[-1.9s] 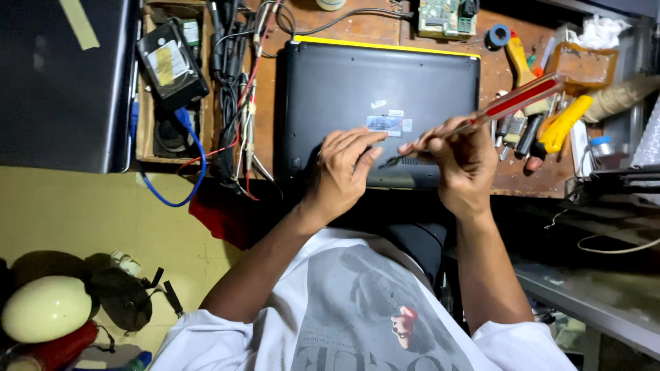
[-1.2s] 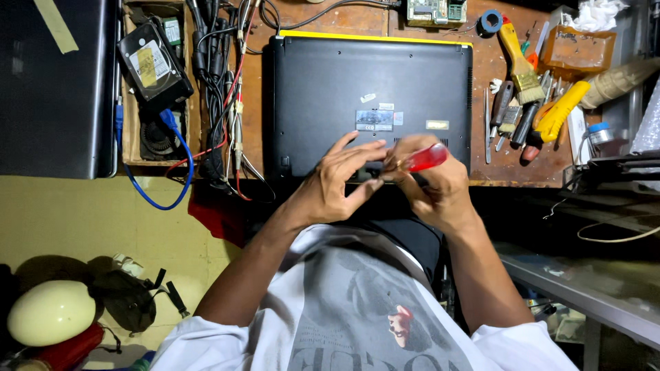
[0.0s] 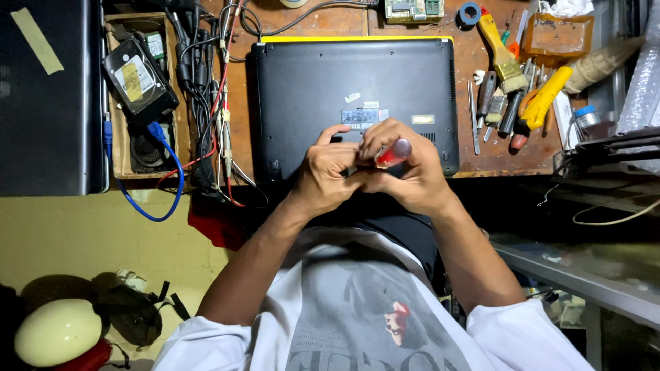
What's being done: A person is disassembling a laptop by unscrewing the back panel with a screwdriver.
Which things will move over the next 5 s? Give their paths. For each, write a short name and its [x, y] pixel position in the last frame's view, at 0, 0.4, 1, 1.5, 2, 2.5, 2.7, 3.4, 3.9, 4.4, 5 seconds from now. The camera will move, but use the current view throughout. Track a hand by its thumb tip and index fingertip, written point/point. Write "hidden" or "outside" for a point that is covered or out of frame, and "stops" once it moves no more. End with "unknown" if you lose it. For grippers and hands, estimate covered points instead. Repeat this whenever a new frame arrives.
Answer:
long red-handled screwdriver: [386, 159] [398, 160] [389, 156] [400, 156] [478, 108] [501, 116] [507, 118] [551, 149] [476, 113] [478, 104] [471, 101]
left hand: [381, 171]/[376, 161] [372, 167]/[372, 178] [378, 166]/[370, 171] [381, 175]/[370, 161] [374, 178]/[370, 161] [386, 152]/[389, 148] [409, 150]/[419, 140] [425, 167]/[435, 145] [358, 138]/[347, 99] [330, 132]/[314, 95] [310, 125]/[298, 102]
right hand: [367, 174]/[370, 158] [376, 166]/[368, 169] [372, 166]/[369, 169] [369, 167]/[369, 170] [444, 122]/[438, 119] [467, 126]/[461, 122] [473, 128]/[468, 124] [514, 148]/[516, 148] [487, 135]/[482, 117] [479, 129]/[485, 110] [471, 126]/[479, 114]

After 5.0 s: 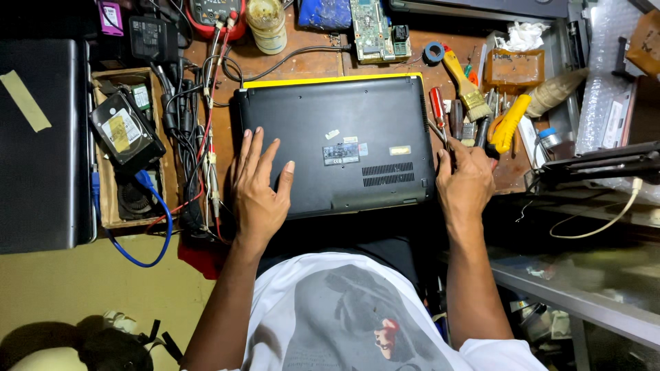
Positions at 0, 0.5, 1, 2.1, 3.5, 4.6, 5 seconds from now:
black laptop: [334, 145] [334, 147] [336, 147] [348, 126] [355, 124] [352, 144] [348, 145]
left hand: [292, 164]/[278, 143] [259, 163]/[252, 146] [248, 172]/[237, 147] [203, 163]/[197, 132] [224, 169]/[219, 136] [264, 199]/[254, 168] [282, 202]/[268, 176]
right hand: [443, 153]/[450, 141] [426, 160]/[436, 147] [406, 177]/[431, 149] [478, 164]/[482, 135] [488, 151]/[487, 132] [462, 184]/[467, 167] [443, 197]/[450, 181]

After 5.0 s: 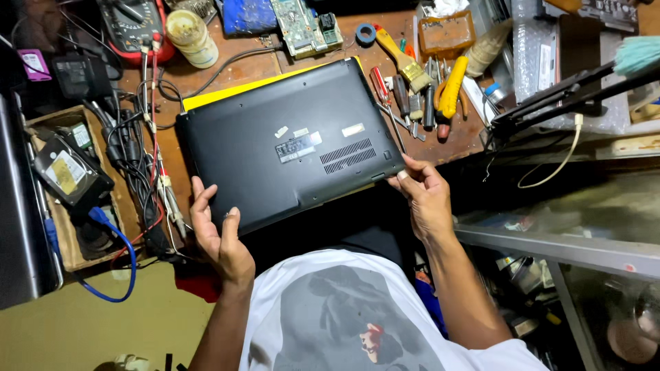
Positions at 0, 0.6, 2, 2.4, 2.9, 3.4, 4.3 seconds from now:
left hand: [235, 211]/[215, 189] [242, 200]/[229, 182] [393, 178]/[404, 161] [393, 178]/[405, 161] [395, 182]/[406, 161] [397, 181]/[408, 162] [399, 177]/[405, 166]
right hand: [400, 174]/[404, 158] [390, 172]/[388, 175] [400, 174]/[396, 183] [399, 172]/[396, 182] [400, 173]/[397, 182] stops

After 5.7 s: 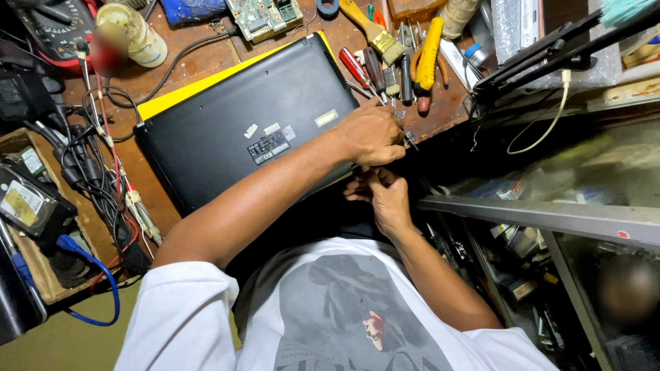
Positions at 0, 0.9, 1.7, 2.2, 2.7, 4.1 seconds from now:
black laptop: [258, 137] [256, 134] [258, 133] [256, 132] [255, 135] [255, 151]
left hand: [406, 149]/[384, 146] [360, 166]/[380, 148] [379, 149]/[376, 133] [389, 138]/[378, 134] [385, 147]/[381, 133] [298, 208]/[278, 189]
right hand: [361, 167]/[358, 179] [345, 175]/[344, 191] [346, 181]/[343, 194] [359, 175]/[355, 186] [353, 171]/[348, 182] [320, 191]/[321, 211]

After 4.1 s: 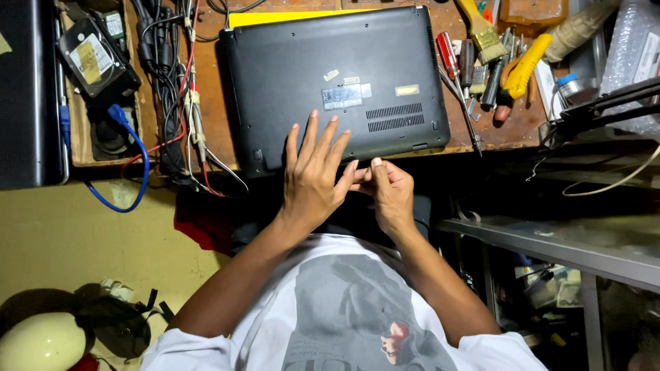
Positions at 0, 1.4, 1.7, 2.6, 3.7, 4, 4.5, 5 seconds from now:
left hand: [358, 161]/[347, 133] [363, 166]/[363, 169] [364, 163]/[363, 169] [366, 159]/[358, 165] [367, 166]/[351, 167] [369, 160]/[354, 165] [350, 168]/[329, 162] [324, 172]/[249, 118]
right hand: [376, 159]/[368, 179] [365, 160]/[361, 193] [366, 161]/[361, 194] [375, 165]/[379, 181] [361, 164]/[357, 148] [364, 172]/[352, 152] [357, 164]/[350, 148] [354, 170]/[347, 149]

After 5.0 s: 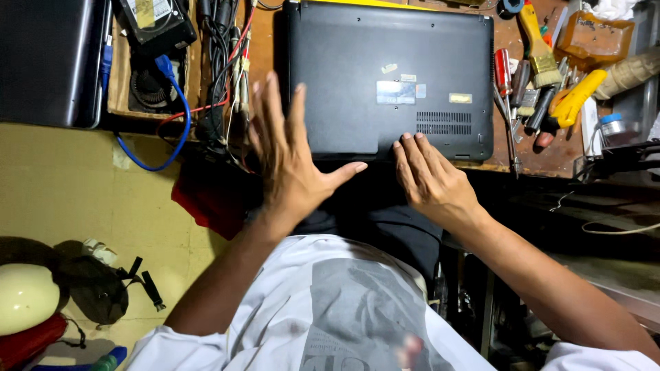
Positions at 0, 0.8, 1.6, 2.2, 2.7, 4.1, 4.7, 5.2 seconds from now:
thin metal pry tool: hidden hidden hidden [590, 108] outside [426, 174] [431, 175] [431, 172]
left hand: [366, 166]/[308, 95] [370, 161]/[350, 109] [394, 149]/[379, 123] [423, 156]/[417, 132] [416, 161]/[416, 127] [402, 167]/[403, 122] [371, 161]/[353, 108] [371, 160]/[352, 108]
right hand: [399, 168]/[396, 146] [503, 104]/[501, 101] [522, 123]/[533, 124] [593, 120]/[598, 111] outside [424, 168]/[415, 165] [429, 170]/[420, 166] [431, 164]/[421, 163]

